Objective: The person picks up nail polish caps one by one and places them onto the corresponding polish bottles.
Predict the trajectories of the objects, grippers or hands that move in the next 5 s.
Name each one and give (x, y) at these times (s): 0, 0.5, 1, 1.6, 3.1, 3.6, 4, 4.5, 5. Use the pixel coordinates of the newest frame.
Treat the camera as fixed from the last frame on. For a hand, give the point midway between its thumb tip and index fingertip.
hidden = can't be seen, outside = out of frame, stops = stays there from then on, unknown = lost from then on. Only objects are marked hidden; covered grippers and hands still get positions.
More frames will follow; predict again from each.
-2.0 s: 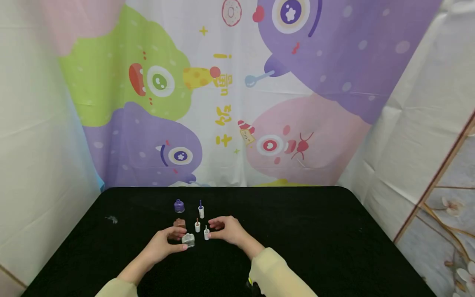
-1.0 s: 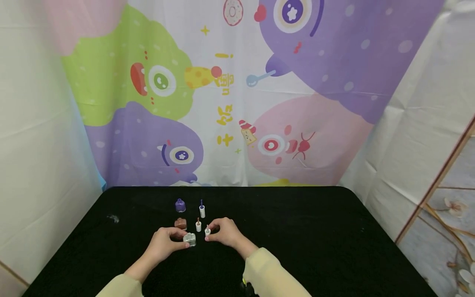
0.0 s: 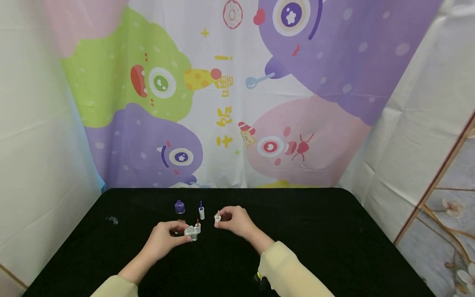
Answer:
pale gray-green nail polish bottle: (191, 233) (194, 229) (199, 222) (210, 208) (245, 213) (247, 218) stops
white cap with pale brush: (217, 219) (226, 206) (237, 194) (250, 190) (270, 197) (268, 202) (264, 204) (262, 201) (261, 201)
left hand: (191, 229) (193, 224) (198, 217) (209, 204) (242, 208) stops
right hand: (215, 217) (223, 206) (233, 194) (245, 190) (267, 196) (263, 200) (258, 202) (255, 200) (254, 200)

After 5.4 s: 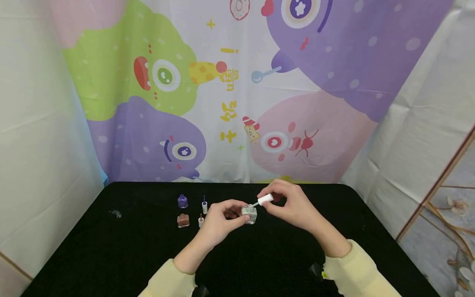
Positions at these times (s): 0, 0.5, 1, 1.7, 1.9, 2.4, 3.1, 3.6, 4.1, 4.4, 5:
white cap with pale brush: (265, 199) (261, 201) (257, 200) (255, 203) stops
right hand: (258, 199) (254, 200) stops

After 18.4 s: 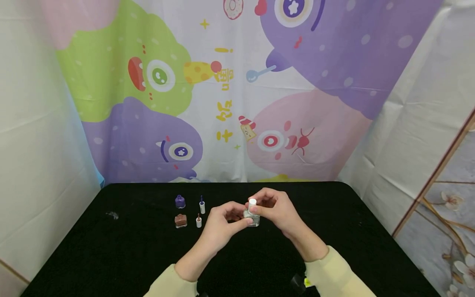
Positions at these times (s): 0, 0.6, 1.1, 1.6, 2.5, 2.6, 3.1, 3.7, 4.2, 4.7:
pale gray-green nail polish bottle: (252, 218) (250, 216) (250, 214) (256, 205) (272, 192) (272, 192) (278, 192) (278, 200) (282, 204) (282, 207)
white cap with pale brush: (252, 204) (251, 201) (251, 200) (258, 194) (275, 181) (275, 181) (281, 182) (282, 191) (285, 196) (284, 199)
left hand: (248, 212) (247, 210) (247, 208) (240, 198) (197, 189) (193, 191) (179, 198) (178, 205) (181, 212) (181, 215)
right hand: (248, 202) (246, 200) (247, 199) (252, 191) (269, 180) (270, 180) (275, 180) (276, 188) (279, 193) (278, 195)

